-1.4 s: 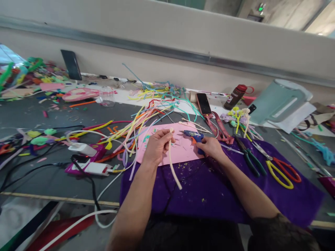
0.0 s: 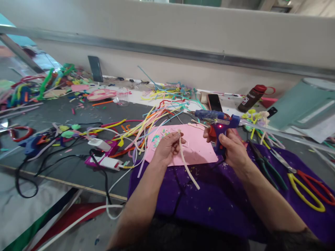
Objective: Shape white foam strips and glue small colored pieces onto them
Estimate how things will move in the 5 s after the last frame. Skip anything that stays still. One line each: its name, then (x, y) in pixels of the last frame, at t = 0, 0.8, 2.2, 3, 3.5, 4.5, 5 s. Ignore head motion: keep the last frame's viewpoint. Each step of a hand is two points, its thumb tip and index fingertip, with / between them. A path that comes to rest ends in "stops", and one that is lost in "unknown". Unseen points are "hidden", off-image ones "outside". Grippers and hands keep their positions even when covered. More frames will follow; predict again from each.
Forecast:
cream-white foam strip: (185, 163) (183, 160) (185, 104) (176, 152) (179, 156) stops
blue hot glue gun: (220, 124) (228, 116) (267, 100) (206, 128) (201, 129) (200, 132) (201, 133)
left hand: (182, 135)/(183, 135) (183, 135)/(183, 134) (196, 105)/(193, 106) (176, 131)/(177, 129) (176, 131)/(178, 132) (175, 131)/(176, 134) (175, 131)/(176, 134)
right hand: (219, 137)/(211, 134) (237, 113)/(214, 122) (290, 96)/(245, 111) (205, 132)/(195, 140) (202, 134)/(193, 139) (199, 139)/(198, 151) (200, 141)/(203, 157)

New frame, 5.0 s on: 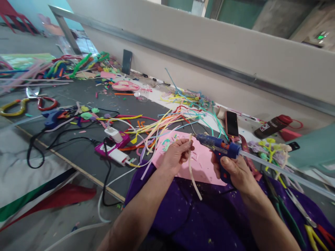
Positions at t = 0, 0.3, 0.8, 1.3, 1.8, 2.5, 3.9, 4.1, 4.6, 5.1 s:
blue hot glue gun: (222, 151) (220, 152) (222, 151) (220, 151) (221, 150) (220, 151) (225, 146) (227, 145) (224, 145) (222, 148)
right hand: (220, 160)/(219, 179) (219, 161)/(218, 179) (221, 160)/(219, 180) (220, 160)/(216, 179) (220, 158)/(211, 165) (221, 160)/(216, 174) (234, 151)/(210, 155) (233, 147)/(212, 153) (226, 151)/(215, 159) (224, 154)/(210, 160)

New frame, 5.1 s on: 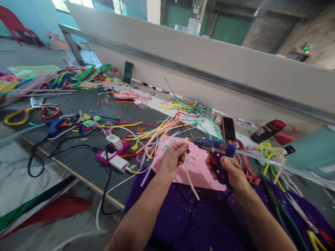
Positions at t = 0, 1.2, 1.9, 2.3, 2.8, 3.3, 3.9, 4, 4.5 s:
cream-white foam strip: (186, 170) (186, 170) (186, 170) (186, 169) (185, 167) (187, 171) (183, 178) (181, 179) (180, 185)
blue hot glue gun: (219, 153) (216, 153) (217, 153) (217, 148) (222, 150) (215, 159) (214, 159) (214, 159) (214, 168)
left hand: (188, 145)/(188, 147) (188, 146)/(188, 147) (188, 145)/(188, 148) (188, 145)/(187, 148) (187, 144)/(185, 148) (191, 147)/(189, 149) (195, 156)/(193, 158) (194, 158)/(192, 161) (188, 165)/(186, 170)
right hand: (220, 158)/(208, 164) (217, 160)/(210, 170) (218, 160)/(209, 170) (223, 145)/(206, 152) (224, 151)/(215, 152) (216, 161)/(214, 161) (221, 165)/(217, 161) (221, 167)/(218, 161) (218, 170)/(214, 168)

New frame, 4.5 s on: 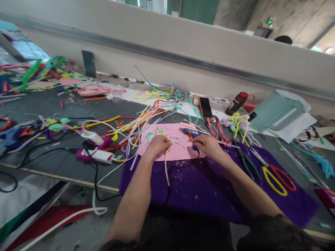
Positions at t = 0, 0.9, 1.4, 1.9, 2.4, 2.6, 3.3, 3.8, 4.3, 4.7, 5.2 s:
cream-white foam strip: (165, 162) (165, 165) (165, 164) (162, 173) (160, 178) (161, 176) (163, 172) (164, 171) (164, 169) (164, 165) (164, 165)
red foam strip: (165, 101) (165, 101) (165, 101) (165, 101) (154, 90) (153, 82) (158, 105) (155, 108) (166, 100) (168, 97) (166, 116)
left hand: (170, 145)/(169, 150) (174, 145)/(172, 149) (169, 137)/(170, 141) (174, 140)/(174, 143) (174, 143)/(176, 145) (175, 142)/(175, 145) (174, 141)/(175, 144) (174, 142)/(175, 145) (173, 140)/(175, 143) (168, 138)/(169, 141) (170, 139)/(171, 142)
right hand: (195, 143)/(192, 143) (177, 133)/(176, 134) (170, 123)/(169, 124) (155, 101)/(152, 101) (156, 87)/(158, 88) (154, 80)/(155, 81) (161, 102)/(163, 103) (153, 113)/(159, 115) (160, 102)/(161, 103) (160, 98)/(160, 98) (166, 116)/(163, 115)

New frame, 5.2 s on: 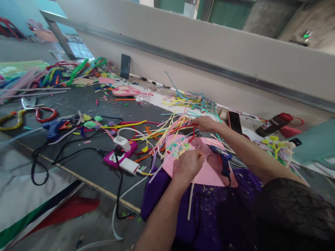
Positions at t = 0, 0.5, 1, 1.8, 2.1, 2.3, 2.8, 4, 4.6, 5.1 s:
cream-white foam strip: (193, 187) (193, 187) (193, 187) (193, 188) (192, 188) (193, 188) (193, 189) (192, 195) (193, 189) (196, 190)
red foam strip: (194, 126) (195, 117) (199, 91) hidden hidden hidden hidden hidden hidden hidden
bunch of colored foam strips: (173, 128) (174, 126) (176, 126) (177, 124) (171, 130) (174, 120) (166, 127) (169, 119) (168, 122) (168, 122)
left hand: (202, 156)/(200, 158) (203, 156)/(201, 159) (203, 158)/(202, 160) (205, 158)/(204, 163) (205, 158)/(204, 163) (205, 159)/(204, 163) (205, 159)/(204, 163) (207, 163)/(205, 164) (203, 160)/(202, 160) (178, 152)/(174, 145)
right hand: (196, 128)/(192, 126) (198, 119)/(196, 120) (203, 97)/(202, 97) (183, 119)/(180, 119) (180, 128)/(179, 127) (183, 118)/(184, 117) (180, 125)/(178, 125) (179, 119)/(180, 116) (173, 137)/(174, 135) (179, 146)/(179, 146)

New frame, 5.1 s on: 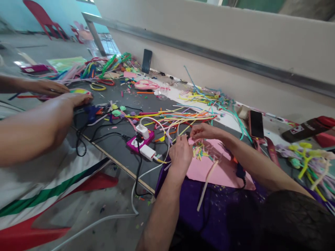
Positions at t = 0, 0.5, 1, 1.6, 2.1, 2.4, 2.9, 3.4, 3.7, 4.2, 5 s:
left hand: (191, 144)/(187, 138) (195, 149)/(195, 149) (197, 149)/(196, 149) (196, 149)/(196, 150) (196, 149)/(196, 150) (194, 145)/(192, 147) (198, 145)/(195, 146) (201, 149)/(198, 151) stops
right hand: (193, 139)/(192, 139) (188, 128)/(181, 129) (185, 139)/(183, 137) (180, 147)/(177, 137) (177, 141)/(176, 142) (190, 133)/(186, 134) (211, 147)/(209, 147) (185, 130)/(181, 130) (176, 125)/(172, 125) (173, 127)/(173, 127) (191, 130)/(186, 131)

